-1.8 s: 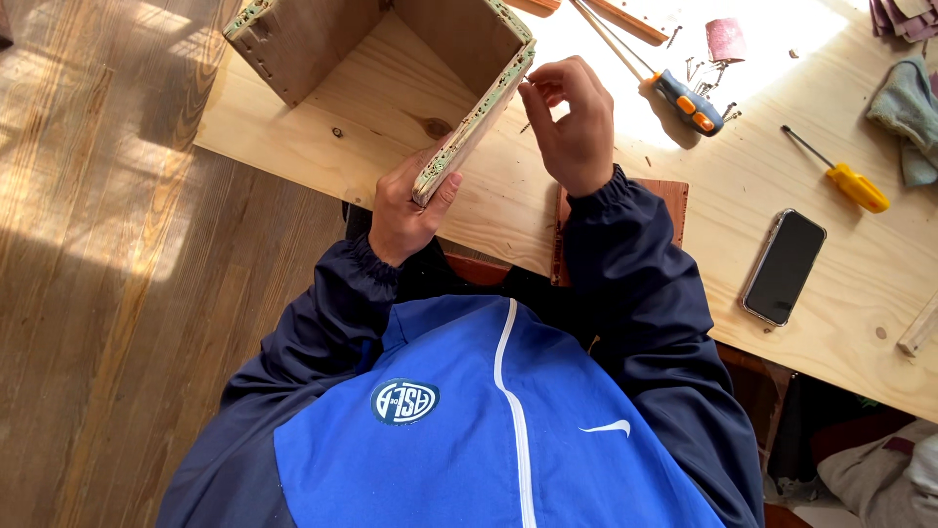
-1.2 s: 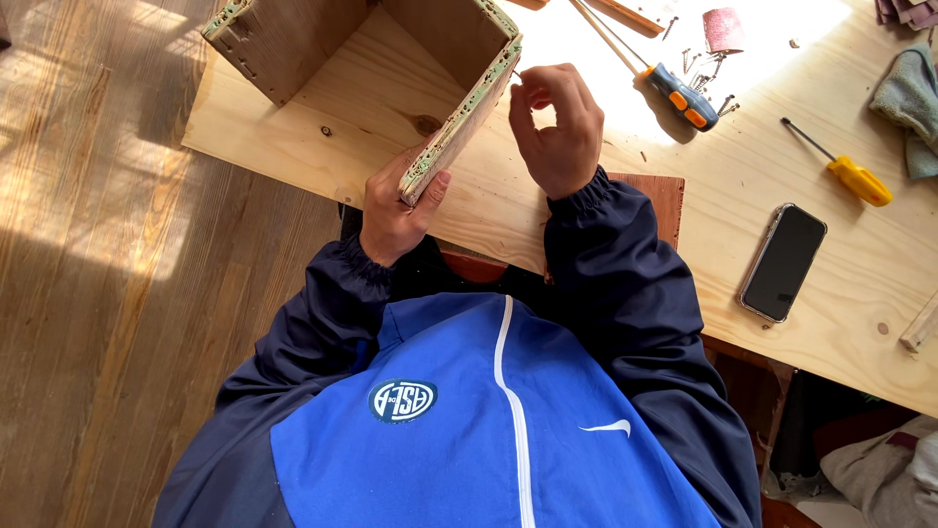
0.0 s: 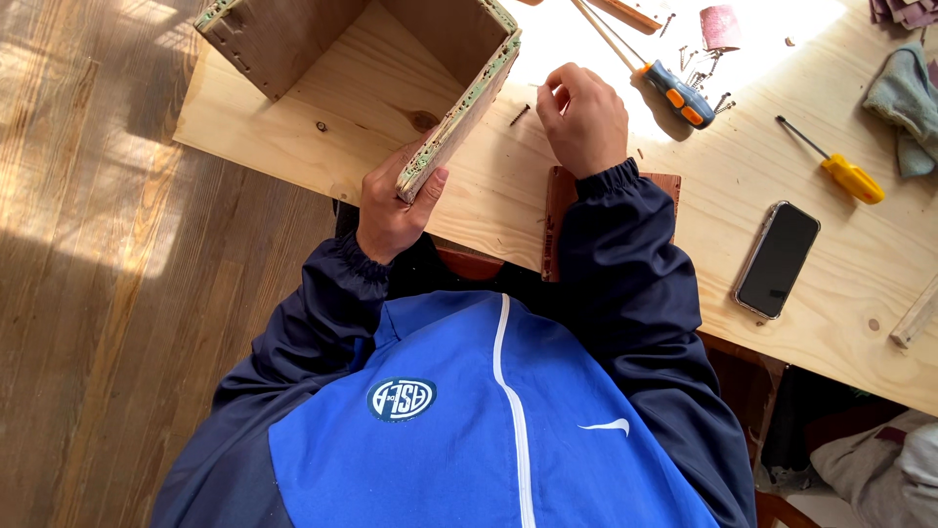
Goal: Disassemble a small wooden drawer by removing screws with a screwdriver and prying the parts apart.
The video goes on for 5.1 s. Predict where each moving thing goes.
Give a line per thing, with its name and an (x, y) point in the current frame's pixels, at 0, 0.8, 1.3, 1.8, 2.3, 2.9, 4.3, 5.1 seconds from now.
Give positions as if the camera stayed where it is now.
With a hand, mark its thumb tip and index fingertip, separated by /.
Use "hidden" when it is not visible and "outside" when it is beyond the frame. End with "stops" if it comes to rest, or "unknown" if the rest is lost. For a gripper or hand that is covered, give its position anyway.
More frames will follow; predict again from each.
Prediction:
black and orange screwdriver: (648, 67) (647, 78) (609, 178) (601, 181) (608, 176) (607, 181) stops
small metal screw: (545, 87) (531, 106) stops
right hand: (550, 88)/(555, 96) (657, 113)/(679, 102) (623, 202)/(639, 185) (616, 207)/(633, 191) (631, 201)/(642, 185) (632, 203)/(629, 197) (631, 226)/(682, 202) (635, 221)/(652, 206)

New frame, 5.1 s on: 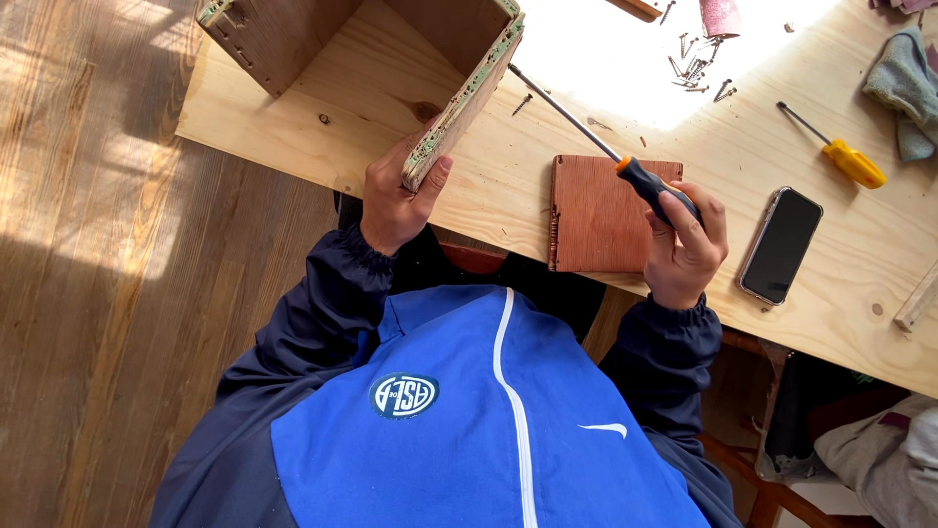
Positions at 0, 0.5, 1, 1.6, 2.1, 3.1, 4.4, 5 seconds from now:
right hand: (644, 206)/(661, 191) (721, 198)/(653, 197) (649, 214)/(662, 199) (676, 210)/(661, 186) (654, 212)/(676, 173) (694, 204)/(662, 186) (659, 218)/(708, 180) (716, 205)/(678, 182)

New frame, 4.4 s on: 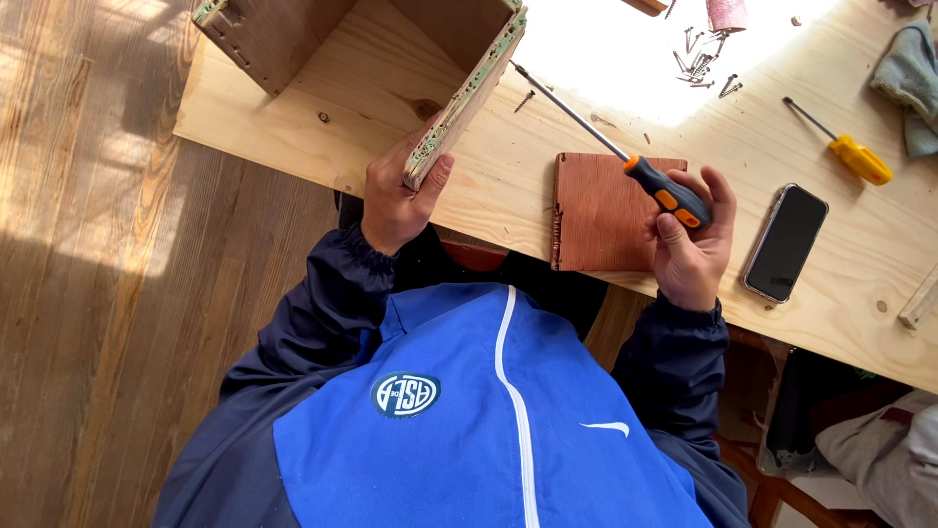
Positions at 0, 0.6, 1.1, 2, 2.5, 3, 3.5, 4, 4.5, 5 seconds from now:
black and orange screwdriver: (632, 163) (626, 165) (630, 165) (609, 132) (631, 120) (631, 120) (636, 129) (618, 143) stops
small metal screw: (514, 65) (516, 64) (517, 66) (516, 66) (516, 65) (540, 103) stops
right hand: (663, 215)/(713, 177) (721, 202)/(682, 179) (685, 199)/(680, 187) (562, 114)/(568, 95) (517, 70)/(518, 77) (545, 92)/(567, 73) (627, 144)/(650, 136) (612, 155)/(633, 138) stops

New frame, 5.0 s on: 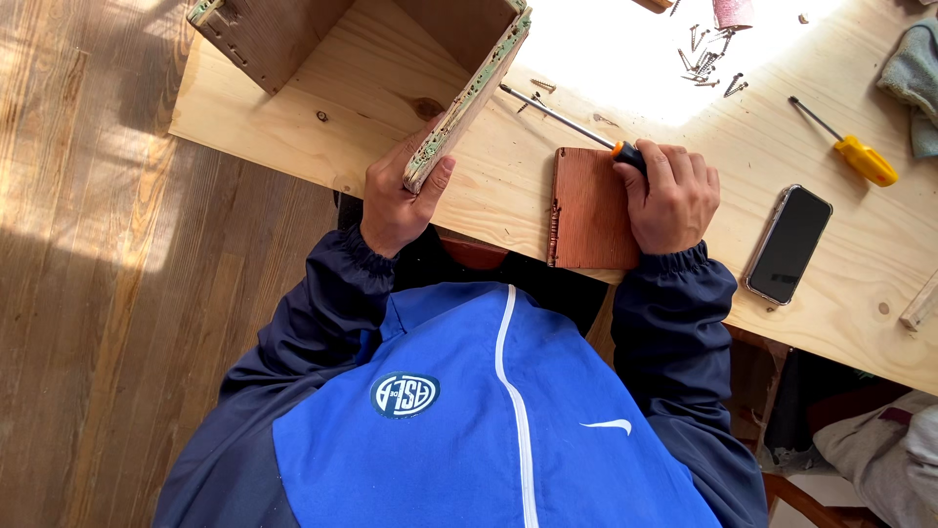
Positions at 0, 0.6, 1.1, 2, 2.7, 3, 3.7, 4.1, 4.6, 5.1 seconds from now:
black and orange screwdriver: (617, 150) (614, 153) (611, 155) (619, 149) (623, 149) (621, 157) (608, 133) (609, 110) stops
right hand: (613, 164)/(638, 142) (619, 164)/(636, 147) (617, 166)/(642, 147) (615, 165)/(633, 150) (613, 158)/(636, 142) (621, 172)/(635, 155) (591, 128)/(622, 113) (507, 83)/(509, 79) (509, 92)/(507, 92) (514, 95)/(521, 99)

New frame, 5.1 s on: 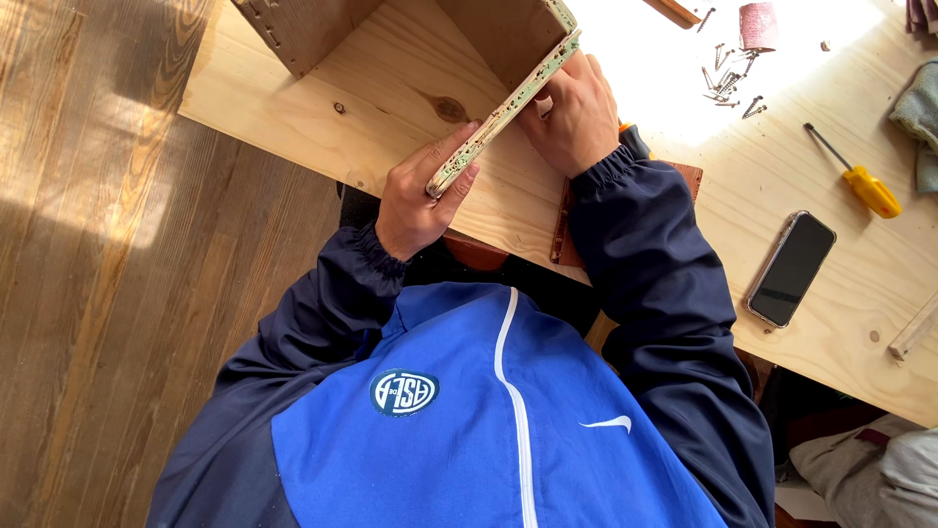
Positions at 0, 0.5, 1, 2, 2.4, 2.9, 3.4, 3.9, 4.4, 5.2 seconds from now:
three-sided wooden drawer frame: (410, 47) (410, 49) (411, 44) (415, 19) (417, 7) (408, 7) (410, 11) (417, 21) (421, 21) (422, 13)
black and orange screwdriver: (623, 128) (623, 128) (623, 128) (623, 128) (623, 128) (623, 128) (623, 128) (623, 128) (623, 128) (659, 106)
small metal screw: hidden hidden hidden (536, 97) (541, 96) (542, 101) (544, 106) (547, 112) (586, 84) (607, 57)
left hand: (472, 168)/(472, 126) (473, 169)/(471, 127) (474, 168)/(473, 127) (477, 170)/(480, 131) (476, 167)/(477, 134) (466, 167)/(459, 149) (465, 165)/(455, 157) (470, 168)/(463, 154) (470, 168)/(464, 155) (479, 168)/(471, 153)
right hand: (539, 100)/(546, 105) (537, 109)/(546, 103) (534, 105)/(544, 103) (534, 104)/(544, 102) (528, 107)/(546, 102) (534, 106)/(544, 106) (530, 109)/(546, 103) (539, 119)/(555, 110) (576, 85)/(598, 78) (660, 143)/(678, 126)

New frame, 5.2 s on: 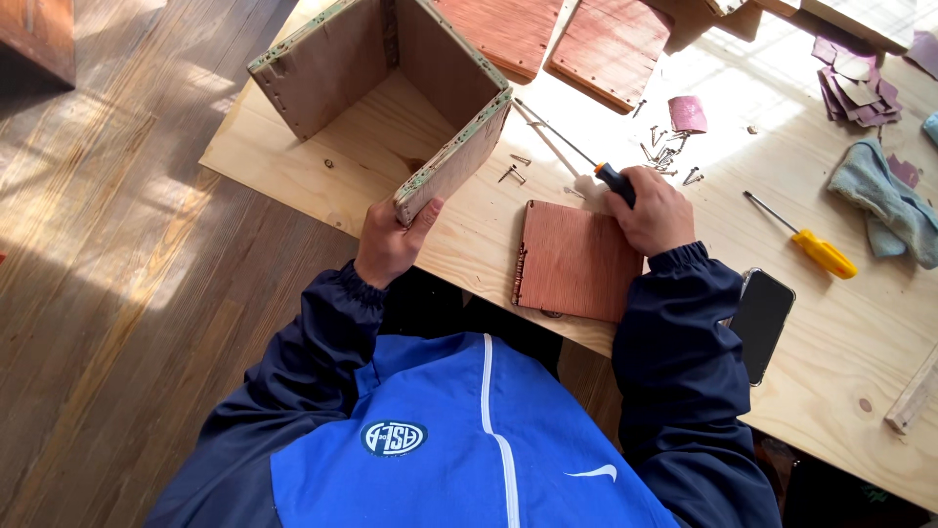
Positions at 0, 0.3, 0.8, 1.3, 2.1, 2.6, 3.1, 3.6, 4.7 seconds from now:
three-sided wooden drawer frame: (384, 85) (383, 86) (384, 85) (382, 85) (383, 87) (383, 89) (383, 91) (377, 98) (372, 105)

